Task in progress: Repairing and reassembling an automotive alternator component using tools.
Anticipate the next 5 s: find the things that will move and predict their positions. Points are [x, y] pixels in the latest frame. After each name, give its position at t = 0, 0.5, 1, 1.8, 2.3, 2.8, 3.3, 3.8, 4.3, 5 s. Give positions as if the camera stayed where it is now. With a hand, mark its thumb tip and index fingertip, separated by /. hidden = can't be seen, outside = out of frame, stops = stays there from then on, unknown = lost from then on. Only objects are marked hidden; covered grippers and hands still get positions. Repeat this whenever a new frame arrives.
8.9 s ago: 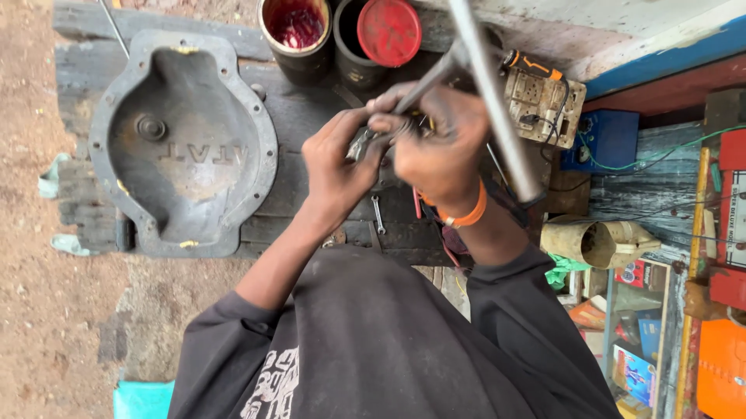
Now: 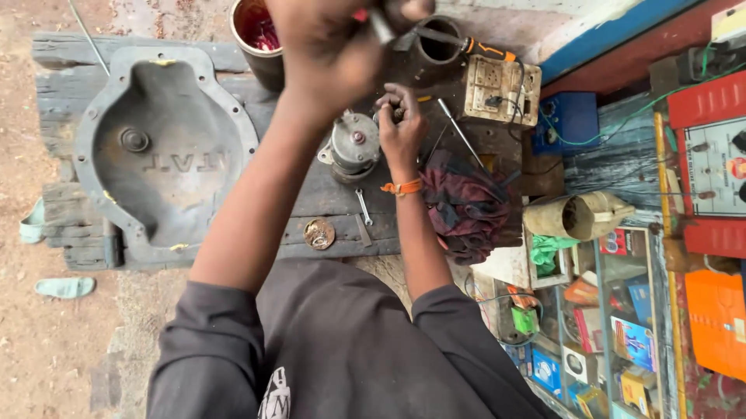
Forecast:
T-handle socket wrench: hidden hidden [388, 83] [388, 87] [389, 90] [344, 60] [395, 95] [371, 99] [350, 87] [344, 44]
grey metal starter motor: [357, 142] [364, 146] [359, 142] [360, 157] [342, 162] [326, 160] [298, 156] [370, 155] [376, 164] [377, 165]
right hand: [388, 102]/[391, 90] [391, 115]/[392, 103] [391, 110]/[391, 108] [389, 116]/[396, 95] [382, 106]/[387, 91] [436, 106]/[431, 114] [457, 23]/outside [389, 144]/[369, 127] [373, 126]/[369, 102] [371, 96]/[360, 43]

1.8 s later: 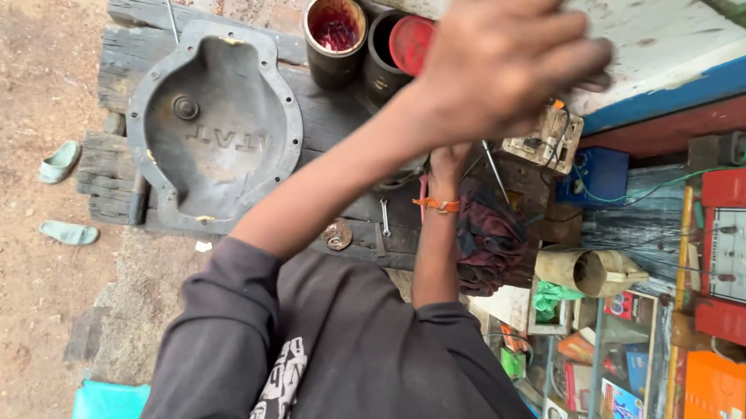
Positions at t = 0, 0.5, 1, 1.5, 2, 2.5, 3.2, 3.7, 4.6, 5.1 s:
T-handle socket wrench: [479, 117] [488, 122] [461, 87] [471, 124] [468, 126] [445, 110] [451, 71] [443, 90] [486, 147] [485, 139]
grey metal starter motor: [402, 172] [393, 174] [389, 171] [381, 164] [411, 173] [412, 182] [412, 183] [414, 169] [407, 170] [406, 181]
left hand: [575, 72]/[590, 47] [520, 144]/[518, 125] [446, 169]/[464, 172] [457, 162]/[512, 151] [408, 210]/[409, 126] [404, 200]/[415, 154] [405, 204]/[413, 155] [406, 194]/[415, 145] [409, 193]/[419, 151] [410, 177]/[417, 157]
right hand: [433, 138]/[443, 120] [435, 129]/[443, 115] [486, 139]/[481, 146] [534, 68]/[546, 24] [474, 171]/[460, 151] [460, 151]/[463, 129] [467, 123]/[468, 73] [465, 95]/[484, 85] [546, 112]/[557, 126] [518, 125]/[548, 122]

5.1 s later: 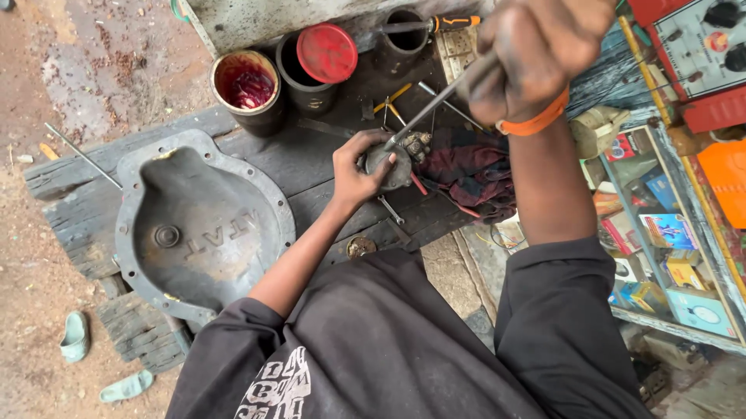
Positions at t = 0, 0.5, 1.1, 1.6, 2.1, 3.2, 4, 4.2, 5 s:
T-handle socket wrench: [449, 91] [433, 78] [403, 85] [380, 117] [393, 92] [427, 83] [448, 94] [413, 112] [444, 80]
left hand: [391, 158]/[385, 138] [404, 183]/[378, 118] [397, 187]/[365, 128] [393, 183]/[365, 130] [394, 183]/[371, 136] [397, 187]/[381, 136] [396, 184]/[377, 135] stops
right hand: [473, 60]/[492, 36] [420, 107]/[476, 46] [439, 58]/[476, 33] [389, 51]/[434, 57] [424, 48]/[425, 43] outside/[492, 24] [507, 58]/[508, 63] [488, 38]/[472, 57] [442, 69]/[479, 57]

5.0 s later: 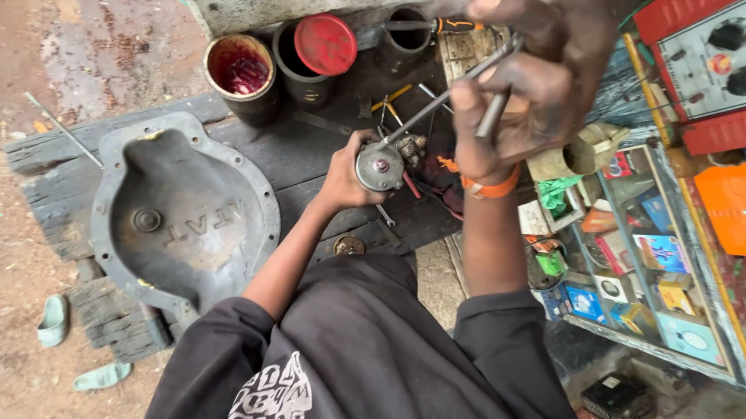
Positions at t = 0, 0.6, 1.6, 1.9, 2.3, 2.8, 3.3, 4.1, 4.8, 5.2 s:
T-handle socket wrench: [452, 91] [426, 94] [463, 99] [396, 106] [416, 75] [459, 101] [448, 99] [458, 151] [462, 155] [435, 187]
right hand: [450, 80]/[489, 70] [462, 53]/[445, 15] [529, 12]/outside [408, 24]/[436, 15] [472, 62]/[464, 62] [567, 24]/[491, 55] [542, 68]/[500, 72] [545, 136]/[513, 127] [455, 149]/[486, 128] [441, 173]/[437, 164]

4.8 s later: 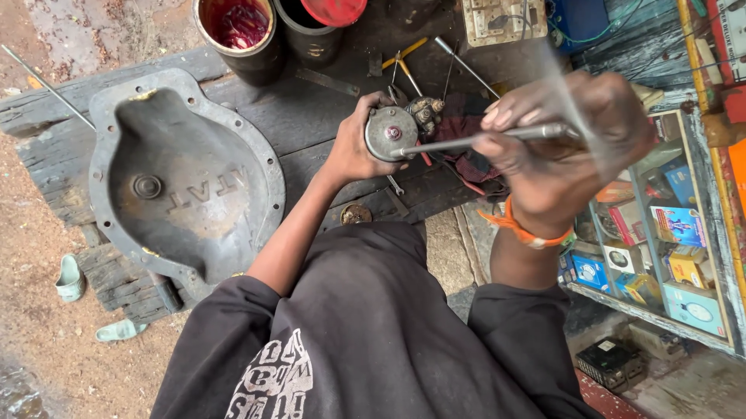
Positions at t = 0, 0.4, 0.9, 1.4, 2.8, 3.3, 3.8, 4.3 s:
T-handle socket wrench: [490, 137] [455, 173] [483, 149] [470, 160] [547, 140] [544, 142] [539, 148] [541, 152]
left hand: [402, 163]/[387, 100] [405, 165]/[388, 100] [407, 165]/[389, 99] [406, 165]/[388, 100] [388, 190]/[394, 151] [387, 172]/[386, 153] [392, 167]/[388, 153] [396, 164]/[387, 153]
right hand: [482, 130]/[520, 107] [464, 157]/[459, 147] [425, 162]/[475, 123] [457, 175]/[457, 169] [604, 141]/[539, 151] [601, 144]/[535, 152] [592, 148]/[527, 160] [592, 153]/[532, 167]

